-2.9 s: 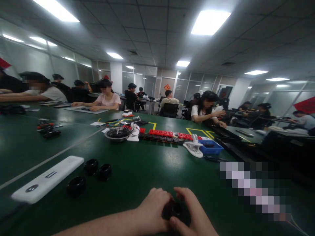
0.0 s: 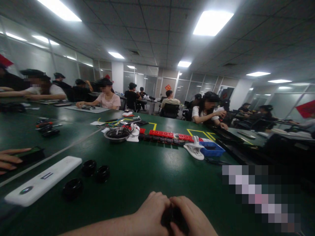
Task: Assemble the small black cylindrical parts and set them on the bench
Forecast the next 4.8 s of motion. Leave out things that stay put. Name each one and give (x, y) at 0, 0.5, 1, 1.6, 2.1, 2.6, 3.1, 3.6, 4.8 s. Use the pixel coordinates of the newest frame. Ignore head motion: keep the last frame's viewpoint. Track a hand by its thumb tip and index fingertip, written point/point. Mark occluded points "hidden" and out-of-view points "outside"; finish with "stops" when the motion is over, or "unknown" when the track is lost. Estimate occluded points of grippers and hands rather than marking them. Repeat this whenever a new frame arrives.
left hand: (153, 231)/(150, 216) (152, 231)/(149, 216) (153, 231)/(150, 215) (154, 233)/(149, 215) (153, 233)/(150, 215) outside/(151, 214) outside/(150, 214) (154, 233)/(151, 213) outside/(150, 214)
right hand: (156, 222)/(149, 202) (157, 224)/(148, 202) (157, 222)/(150, 200) (159, 223)/(149, 204) (158, 228)/(149, 204) (157, 228)/(150, 201) (155, 230)/(149, 200) (157, 223)/(152, 196) (157, 223)/(153, 193)

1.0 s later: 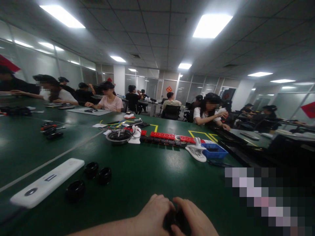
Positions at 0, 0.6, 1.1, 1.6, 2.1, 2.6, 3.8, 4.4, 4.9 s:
right hand: (159, 227)/(151, 203) (161, 228)/(151, 207) (160, 232)/(150, 208) (159, 233)/(152, 204) (157, 235)/(151, 203) (158, 228)/(153, 199) stops

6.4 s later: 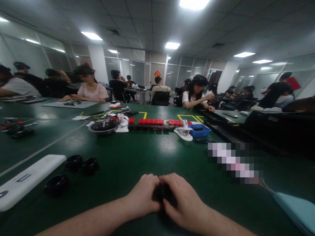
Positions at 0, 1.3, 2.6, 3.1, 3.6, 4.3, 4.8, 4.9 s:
left hand: (141, 204)/(141, 192) (147, 207)/(142, 189) (146, 206)/(142, 189) (146, 212)/(142, 190) (146, 212)/(142, 190) (146, 208)/(142, 190) (146, 210)/(142, 190) (147, 211)/(142, 190)
right hand: (148, 202)/(138, 182) (146, 193)/(143, 172) (147, 198)/(139, 176) unknown

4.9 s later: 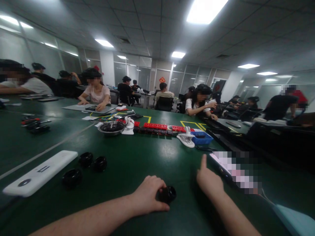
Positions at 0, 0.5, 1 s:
left hand: (148, 212)/(144, 192) (148, 211)/(144, 193) (146, 206)/(143, 194)
right hand: (177, 170)/(182, 156) (148, 187)/(149, 175) (149, 201)/(139, 190)

